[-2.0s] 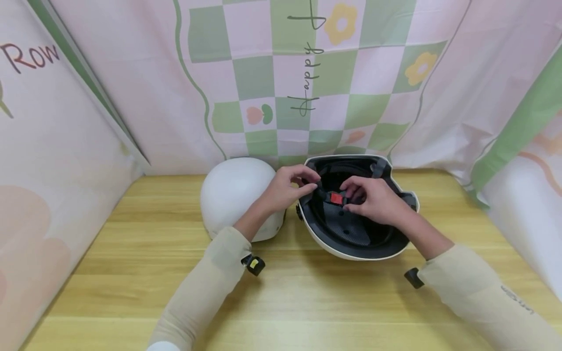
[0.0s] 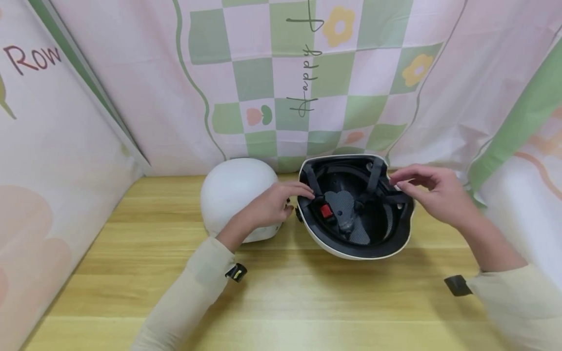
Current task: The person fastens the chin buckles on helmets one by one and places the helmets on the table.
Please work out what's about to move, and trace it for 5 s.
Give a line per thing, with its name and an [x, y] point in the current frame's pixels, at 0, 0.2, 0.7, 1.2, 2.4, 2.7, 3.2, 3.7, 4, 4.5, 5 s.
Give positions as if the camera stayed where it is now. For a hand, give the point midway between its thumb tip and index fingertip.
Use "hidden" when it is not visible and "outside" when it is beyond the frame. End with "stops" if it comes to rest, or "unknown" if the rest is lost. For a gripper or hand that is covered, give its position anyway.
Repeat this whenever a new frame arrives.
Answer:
white helmet with black lining: [356, 207] [355, 206] [356, 207] [355, 207] [362, 220] [366, 219] [366, 206] [365, 204] [364, 204] [363, 203] [358, 204]
left hand: [313, 201] [313, 204] [314, 204] [313, 204] [318, 201] [319, 196] [315, 185] stops
right hand: [407, 182] [418, 182] [414, 204] [410, 213] [421, 205] [425, 199] [430, 189] [429, 188] [431, 187] [429, 183] [423, 184]

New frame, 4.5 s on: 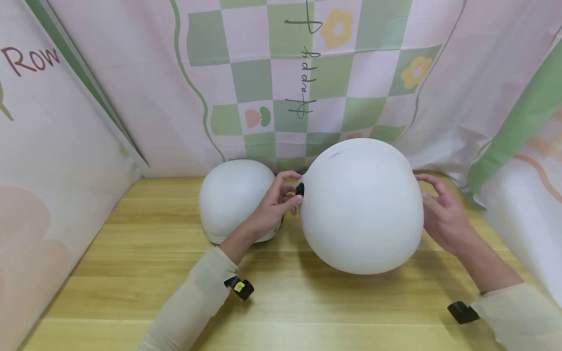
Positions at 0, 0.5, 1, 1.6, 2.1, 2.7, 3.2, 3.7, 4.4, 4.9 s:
white helmet with black lining: [362, 206] [357, 207] [355, 205] [355, 208] [355, 211] [355, 211] [353, 208] stops
left hand: [312, 187] [311, 186] [308, 183] [312, 188] [316, 195] [321, 192] [321, 189] [325, 197] stops
right hand: [428, 185] [422, 187] [420, 194] [418, 193] [416, 194] [416, 195] [412, 198] [408, 206] [406, 205] [404, 198]

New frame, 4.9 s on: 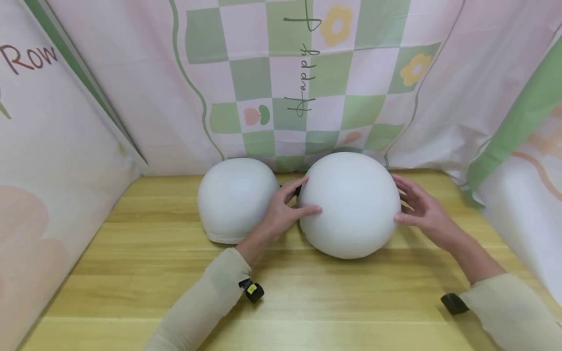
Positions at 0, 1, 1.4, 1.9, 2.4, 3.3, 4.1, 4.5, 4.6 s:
left hand: [325, 191] [324, 186] [325, 184] [324, 182] [324, 179] [324, 180] [302, 176] [276, 177] [270, 178]
right hand: [403, 197] [397, 187] [395, 186] [393, 184] [391, 182] [387, 180] [354, 185] [318, 194] [310, 196]

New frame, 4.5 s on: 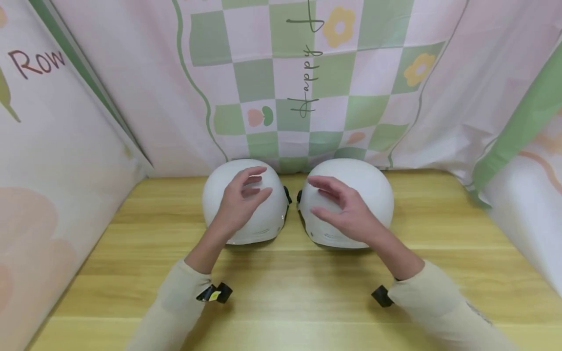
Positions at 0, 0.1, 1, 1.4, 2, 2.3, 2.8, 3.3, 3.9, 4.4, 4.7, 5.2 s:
white helmet with black lining: [245, 201] [245, 201] [245, 201] [245, 201] [244, 201] [244, 201] [243, 201] [242, 199] [242, 198] [238, 194] stops
left hand: [280, 178] [274, 178] [218, 184] [216, 185] [215, 188] [217, 188] [215, 188] [216, 189] [211, 187] [205, 184] stops
right hand: [322, 194] [313, 197] [285, 197] [285, 195] [285, 194] [285, 194] [284, 193] [283, 191] [285, 187] [287, 188] stops

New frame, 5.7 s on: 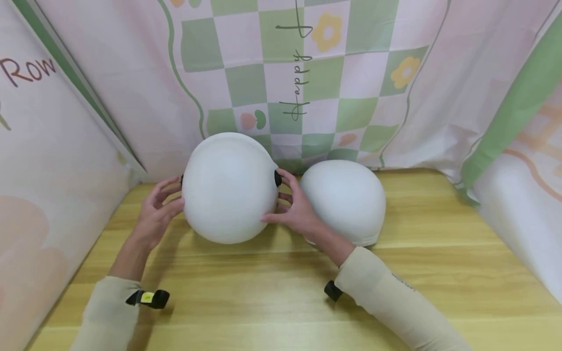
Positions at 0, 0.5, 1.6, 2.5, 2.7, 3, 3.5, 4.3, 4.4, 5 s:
white helmet with black lining: [230, 188] [230, 190] [223, 205] [230, 211] stops
left hand: [193, 189] [193, 197] [184, 191] [194, 199] [193, 200] [193, 203] [192, 207] stops
right hand: [282, 191] [283, 195] [279, 198] [289, 191] [291, 190] [290, 194] [286, 197] [283, 210] [280, 209] [288, 176]

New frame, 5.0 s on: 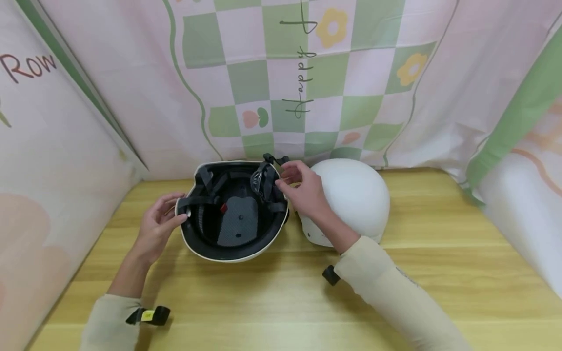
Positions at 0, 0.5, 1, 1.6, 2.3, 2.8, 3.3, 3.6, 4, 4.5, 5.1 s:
left hand: [197, 207] [197, 206] [198, 206] [198, 207] [198, 207] [198, 207] [198, 208] [198, 208] [195, 206] [195, 200] [204, 196]
right hand: [290, 174] [288, 160] [280, 156] [272, 159] [260, 200] [262, 209] [268, 203] [266, 200] [265, 199] [265, 197] [266, 189]

